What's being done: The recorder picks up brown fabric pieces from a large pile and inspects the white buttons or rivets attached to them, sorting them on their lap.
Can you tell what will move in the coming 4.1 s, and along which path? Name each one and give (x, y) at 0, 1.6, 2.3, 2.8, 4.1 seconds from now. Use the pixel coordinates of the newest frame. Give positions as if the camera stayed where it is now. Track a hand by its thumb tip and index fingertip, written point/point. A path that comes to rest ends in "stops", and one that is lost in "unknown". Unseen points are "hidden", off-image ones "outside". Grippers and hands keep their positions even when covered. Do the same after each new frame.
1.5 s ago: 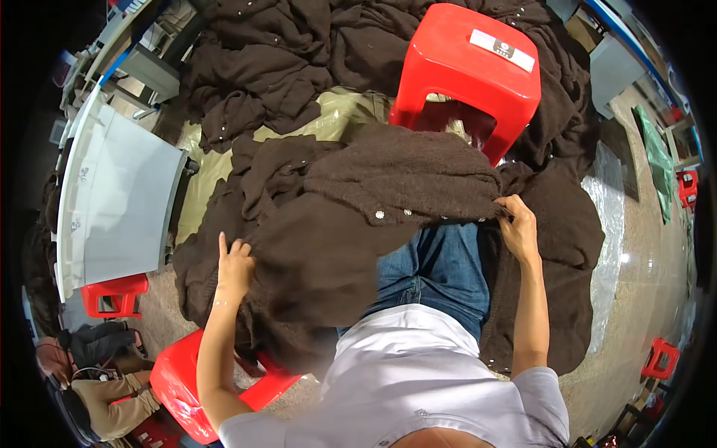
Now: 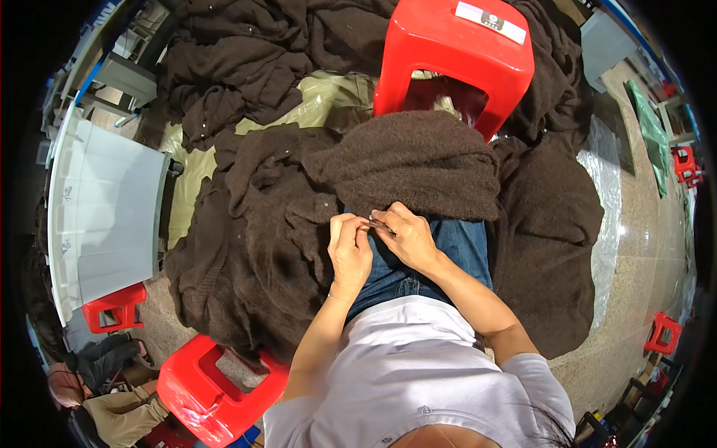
small dark thread snips: (382, 227) (389, 219) (379, 239) (377, 232) (428, 211)
left hand: (363, 225)/(363, 222) (363, 225)/(364, 224) (362, 226)/(363, 224) (364, 228)/(366, 225) (321, 226)/(322, 225)
right hand: (380, 227)/(377, 213) (376, 220)/(377, 214) (383, 224)/(377, 253) (381, 220)/(377, 249) (406, 220)/(414, 207)

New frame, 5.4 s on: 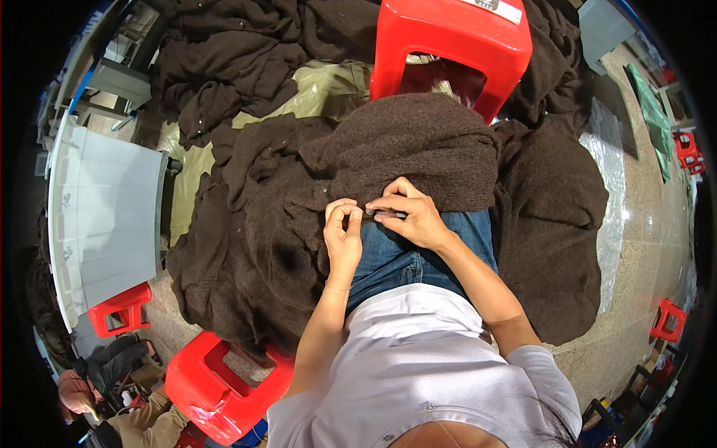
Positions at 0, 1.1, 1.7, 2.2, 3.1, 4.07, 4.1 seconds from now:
brown knit cardigan with buttons: (403, 155) (408, 158) (422, 157) (416, 161) (415, 158) (407, 151) (407, 151)
small dark thread snips: (388, 214) (452, 183) (438, 222) (432, 225) (432, 224) (431, 187) (431, 188)
left hand: (359, 211)/(360, 212) (344, 206)/(344, 205) (398, 224)/(398, 220) (392, 232)/(392, 222) (374, 215)/(372, 214) (361, 189)/(359, 181) (363, 192)/(361, 183)
right hand: (383, 216)/(377, 206) (432, 181)/(429, 177) (430, 225)/(429, 211) (406, 239)/(404, 226) (423, 229)/(422, 212) (415, 191)/(424, 191) (416, 193)/(424, 192)

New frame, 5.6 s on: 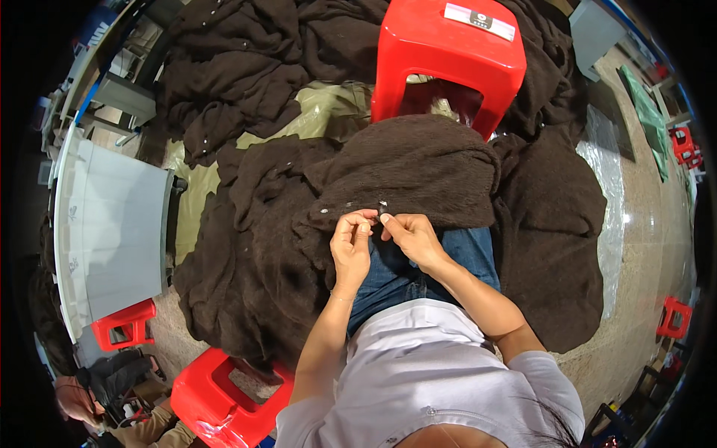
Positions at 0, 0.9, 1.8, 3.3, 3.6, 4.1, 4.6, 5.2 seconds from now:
brown knit cardigan with buttons: (409, 174) (408, 174) (407, 174) (399, 178) (396, 179) (394, 179) (397, 181) (402, 181)
small dark thread snips: (383, 212) (402, 220) hidden (373, 214) (377, 217) (378, 221) (379, 225) (389, 219)
left hand: (368, 221)/(370, 221) (339, 211)/(339, 216) (351, 221)/(351, 220) (312, 224)/(333, 229) (315, 216)/(318, 218) (309, 223)/(313, 223) (326, 222)/(333, 223) (341, 222)/(345, 223)
right hand: (385, 217)/(387, 237) (396, 224)/(397, 211) (385, 220)/(386, 214) (377, 203)/(377, 228) (379, 205)/(379, 231) (386, 224)/(389, 243) (372, 227)/(367, 212) (368, 231)/(368, 199)

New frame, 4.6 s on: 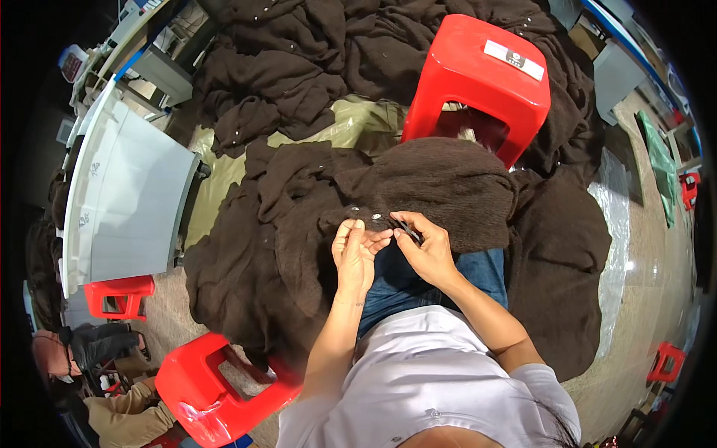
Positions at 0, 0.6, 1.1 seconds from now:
small dark thread snips: (407, 231) (417, 226) (423, 222)
left hand: (358, 221)/(363, 224) (372, 223)/(376, 225) (374, 224)/(376, 227)

